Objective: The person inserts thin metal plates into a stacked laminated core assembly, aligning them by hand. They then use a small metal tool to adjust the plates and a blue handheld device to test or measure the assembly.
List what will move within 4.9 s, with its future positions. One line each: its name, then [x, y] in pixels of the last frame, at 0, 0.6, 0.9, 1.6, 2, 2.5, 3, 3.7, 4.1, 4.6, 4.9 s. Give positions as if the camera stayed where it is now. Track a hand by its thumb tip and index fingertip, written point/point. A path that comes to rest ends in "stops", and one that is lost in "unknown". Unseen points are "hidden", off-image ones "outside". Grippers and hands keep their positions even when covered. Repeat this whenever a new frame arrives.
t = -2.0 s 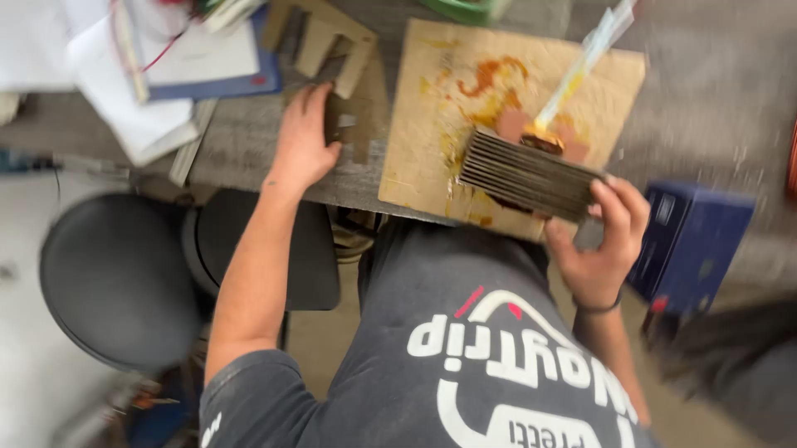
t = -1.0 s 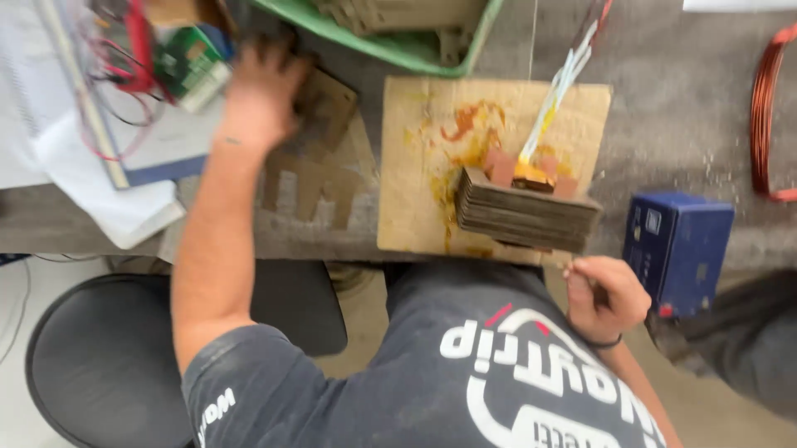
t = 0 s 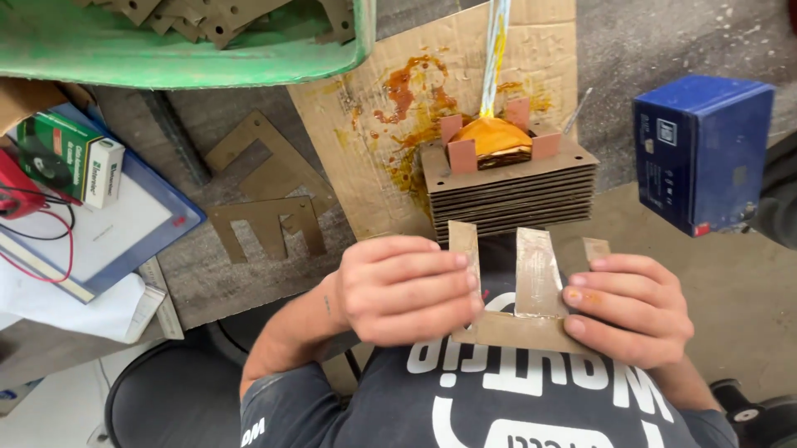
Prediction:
E-shaped thin metal lamination plate: [533, 294] [514, 276] [514, 273] [506, 252] [508, 237] [506, 231] [517, 227] [530, 227] stops
left hand: [472, 308]/[480, 303] [442, 268]/[435, 274] [434, 263]/[435, 268] [426, 233]/[432, 231] [423, 222]/[434, 225] [421, 218]/[429, 220] [464, 260]/[480, 236] [465, 241]/[490, 241] [470, 247]/[491, 244] [461, 238]/[489, 245] [466, 240]/[490, 243]
right hand: [575, 322]/[570, 321] [574, 310]/[566, 307] [573, 303]/[566, 305] [578, 299]/[554, 268] [575, 269]/[562, 257] [574, 262]/[554, 249] [591, 237]/[564, 221] [583, 209]/[582, 199] [599, 193]/[585, 205] [603, 192]/[586, 196] [596, 203]/[585, 196]

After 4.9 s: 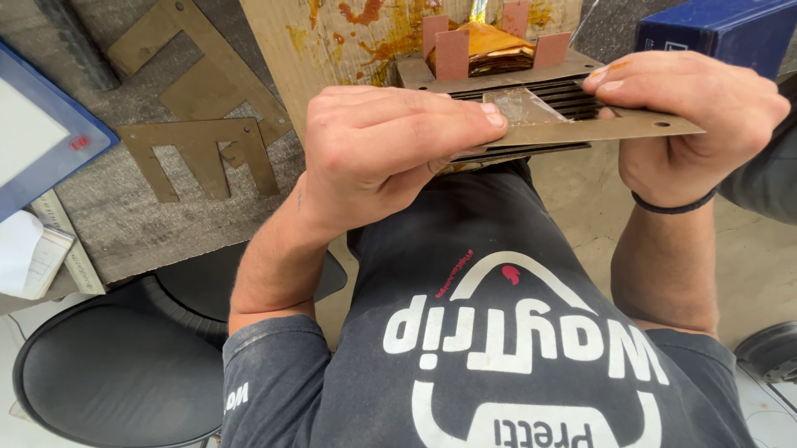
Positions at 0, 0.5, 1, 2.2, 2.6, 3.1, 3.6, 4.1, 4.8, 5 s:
E-shaped thin metal lamination plate: [533, 119] [551, 112] [543, 124] [555, 120] [580, 135] [562, 113] [547, 106] [542, 98] [542, 92] [541, 101]
left hand: [462, 123]/[492, 131] [481, 120]/[512, 125] [471, 136]/[473, 75] [439, 160]/[456, 113] [509, 135]/[555, 126] [493, 113]/[521, 121] [490, 105]/[518, 115] [489, 99]/[522, 107] [483, 143]/[502, 91] [486, 129]/[503, 97]
right hand: [625, 89]/[603, 91] [619, 94]/[607, 88] [620, 112]/[623, 91] [590, 150]/[632, 53] [656, 101]/[569, 105] [666, 102]/[556, 110] [662, 98]/[552, 100] [645, 101]/[550, 102] [746, 103]/[638, 80] [722, 102]/[626, 85]

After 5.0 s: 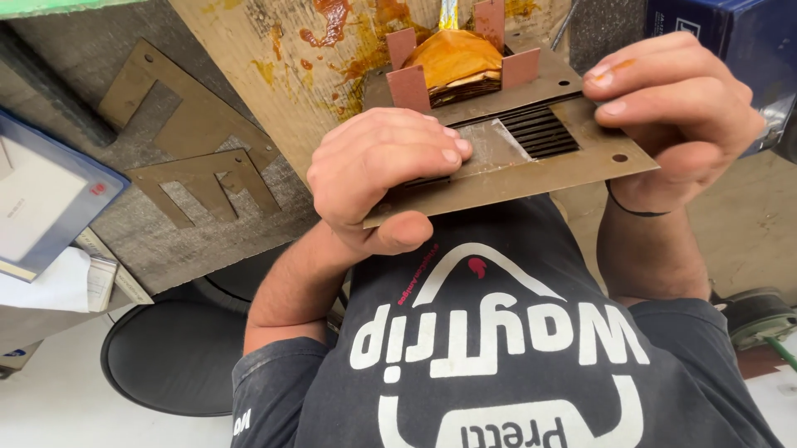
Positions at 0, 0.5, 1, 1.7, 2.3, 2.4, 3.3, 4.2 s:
E-shaped thin metal lamination plate: [496, 159] [498, 159] [493, 154] [482, 165] [477, 158] [475, 158] [467, 115] [463, 185]
left hand: [417, 229]/[453, 162] [416, 213]/[453, 163] [413, 211]/[450, 157] [387, 209]/[456, 137] [377, 196]/[455, 145] [378, 194]/[452, 148] [351, 154]/[437, 120] [419, 254]/[445, 214]
right hand: [703, 155]/[608, 110] [721, 157]/[551, 117] [767, 108]/[576, 87] [617, 191]/[522, 125] [610, 159]/[516, 149] [614, 154]/[517, 151] [597, 121]/[502, 135] [474, 134]/[554, 165]

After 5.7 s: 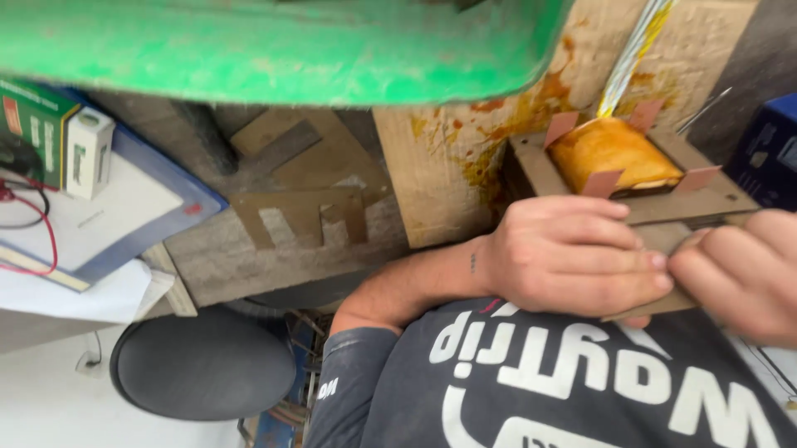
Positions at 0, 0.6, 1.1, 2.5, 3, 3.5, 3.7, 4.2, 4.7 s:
E-shaped thin metal lamination plate: [660, 264] [691, 257] [699, 256] [711, 244] [711, 248] [714, 252] [715, 252] [703, 253] [691, 256]
left hand: [646, 325]/[665, 285] [620, 266]/[626, 265] [614, 269]/[617, 274] [706, 338]/[715, 268] [678, 353]/[697, 288] [683, 357]/[707, 293] [686, 355]/[714, 285] [673, 326]/[686, 278] [673, 336]/[686, 251]
right hand: [666, 281]/[699, 254] [750, 256]/[709, 237] [769, 252]/[712, 236] outside/[729, 204] outside/[740, 215] outside/[736, 217] outside/[736, 218] outside/[733, 220] [794, 285]/[705, 224]

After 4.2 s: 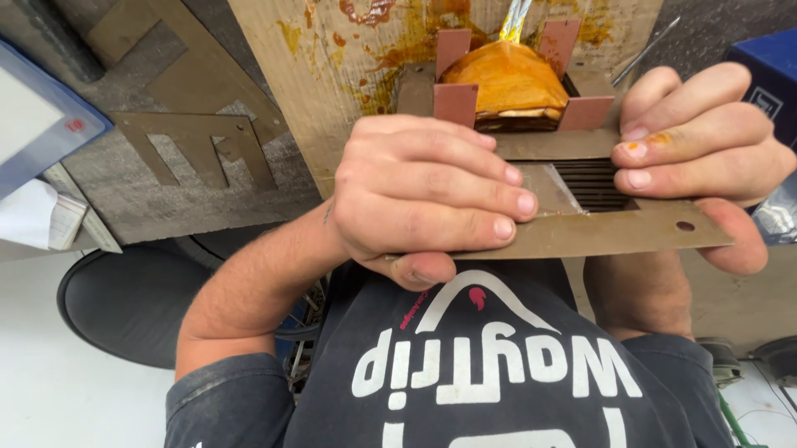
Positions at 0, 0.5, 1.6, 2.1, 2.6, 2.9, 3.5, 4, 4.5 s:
E-shaped thin metal lamination plate: [548, 205] [532, 207] [548, 249] [534, 261] [563, 239] [566, 231] [569, 207] [588, 207] [631, 193]
left hand: [440, 275]/[510, 231] [414, 281]/[507, 193] [461, 314]/[513, 221] [481, 251]/[514, 252] [505, 228]/[518, 257] [502, 215]/[511, 251] [506, 222]/[541, 227] [568, 253]/[581, 188] [698, 198]/[672, 172]
right hand: [758, 241]/[622, 180] [665, 260]/[596, 185] [732, 272]/[729, 148] unknown

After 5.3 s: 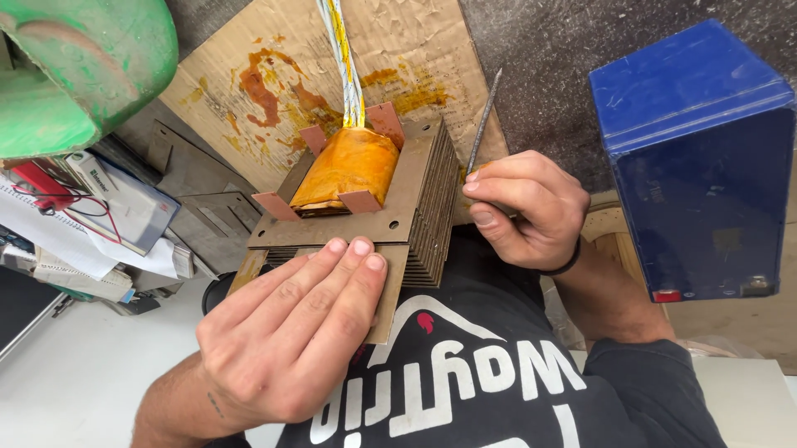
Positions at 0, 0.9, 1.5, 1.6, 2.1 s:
E-shaped thin metal lamination plate: [318, 292] [310, 284] [316, 280] [317, 279] [301, 285]
right hand: [477, 208]/[472, 189] [445, 273]/[445, 174] stops

